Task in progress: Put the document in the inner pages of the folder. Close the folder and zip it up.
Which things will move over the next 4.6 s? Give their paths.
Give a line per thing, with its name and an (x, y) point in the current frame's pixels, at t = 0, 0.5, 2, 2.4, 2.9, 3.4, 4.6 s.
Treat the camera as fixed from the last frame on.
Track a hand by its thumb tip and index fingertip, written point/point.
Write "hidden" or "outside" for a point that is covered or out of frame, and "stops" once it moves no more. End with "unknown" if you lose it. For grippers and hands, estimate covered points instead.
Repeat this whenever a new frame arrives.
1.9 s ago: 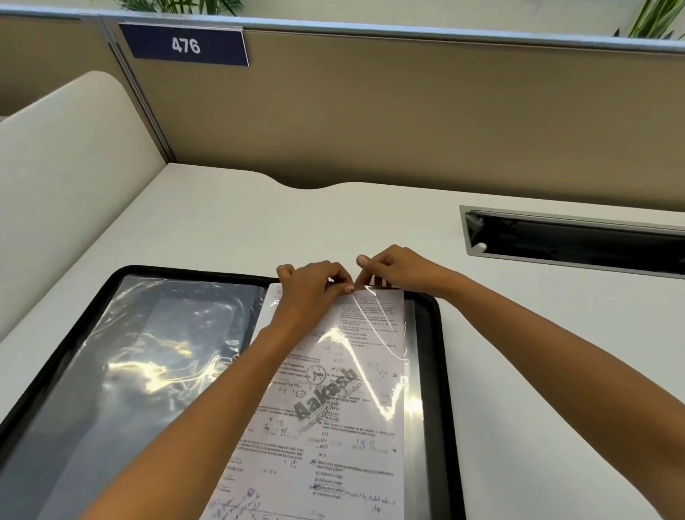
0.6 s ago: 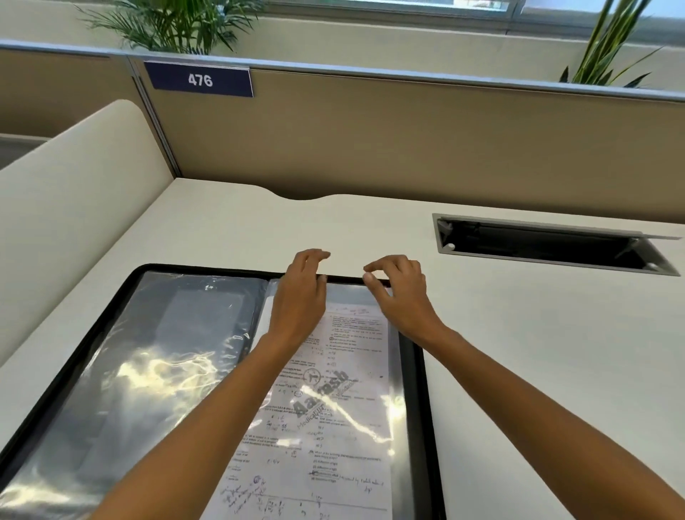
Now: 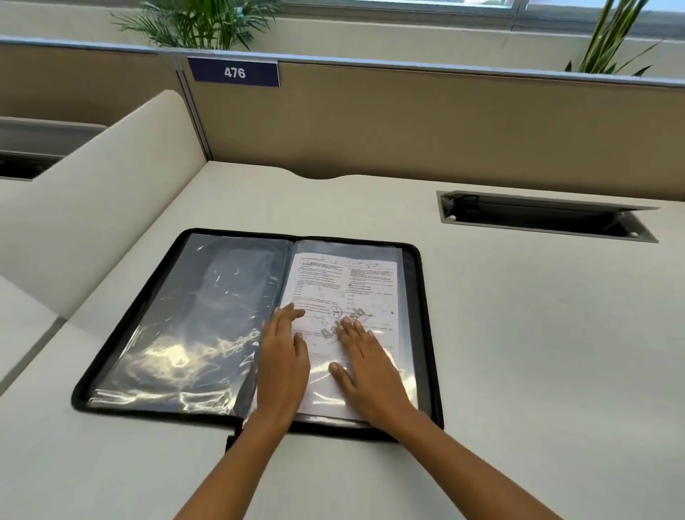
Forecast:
navy blue zip folder: (270, 322) (270, 322) (365, 310) (370, 327) (368, 323) (370, 328) (364, 329)
left hand: (295, 333)/(301, 309) (209, 363)/(157, 377) (347, 407)/(352, 350) (365, 441)/(390, 394) (386, 442)/(386, 383) (276, 388)/(287, 378) (229, 422)/(255, 414)
right hand: (331, 360)/(341, 319) (331, 363)/(340, 323) (438, 354)/(422, 352) (454, 365)/(453, 349) (442, 377)/(455, 355) (352, 418)/(348, 411) (301, 497)/(289, 468)

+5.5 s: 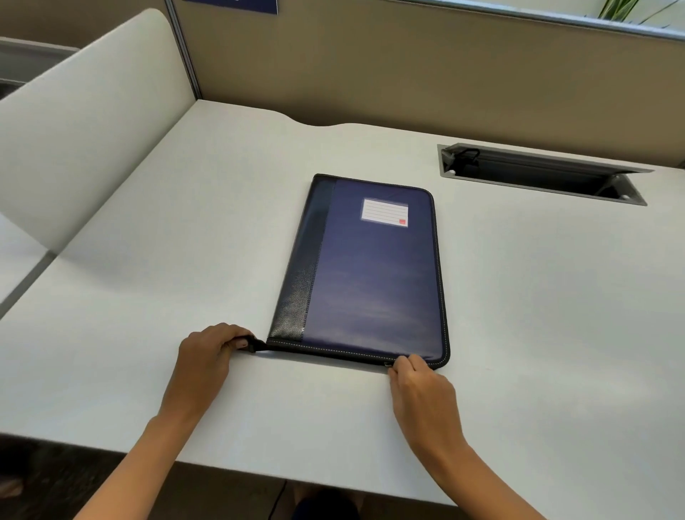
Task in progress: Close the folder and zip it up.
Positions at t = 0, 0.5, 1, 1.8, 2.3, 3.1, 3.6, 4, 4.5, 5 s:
navy blue zip folder: (366, 266) (364, 267) (365, 268) (364, 266) (362, 264) (354, 276) (358, 279) (359, 281) (359, 284) (362, 278)
left hand: (228, 346)/(249, 340) (230, 343)/(250, 341) (383, 364)/(383, 326) (418, 369)/(433, 339) (424, 367)/(434, 338) (421, 318)/(419, 318) (348, 193)/(335, 175) (347, 196)/(337, 178) (347, 196)/(338, 176) (347, 195)/(327, 166)
right hand: (400, 395)/(398, 391) (446, 375)/(445, 378) (448, 371)/(446, 368) (450, 331)/(449, 328) (444, 251)/(442, 252) (439, 205)/(437, 206) (436, 203)/(436, 203) (429, 195)/(431, 194) (412, 190)/(411, 186) (361, 181)/(360, 177)

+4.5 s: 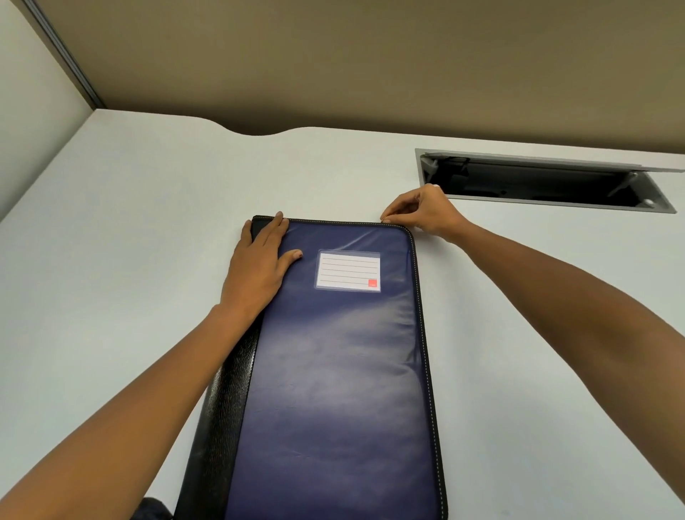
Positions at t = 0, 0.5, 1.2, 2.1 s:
navy blue zip folder: (323, 365) (325, 360) (331, 351) (323, 364)
left hand: (296, 246)/(283, 217) (297, 246)/(265, 207) (297, 244)/(264, 203) (294, 338)/(281, 301)
right hand: (386, 223)/(385, 218) (316, 218)/(316, 212) (267, 212)/(265, 210) (373, 342)/(366, 317)

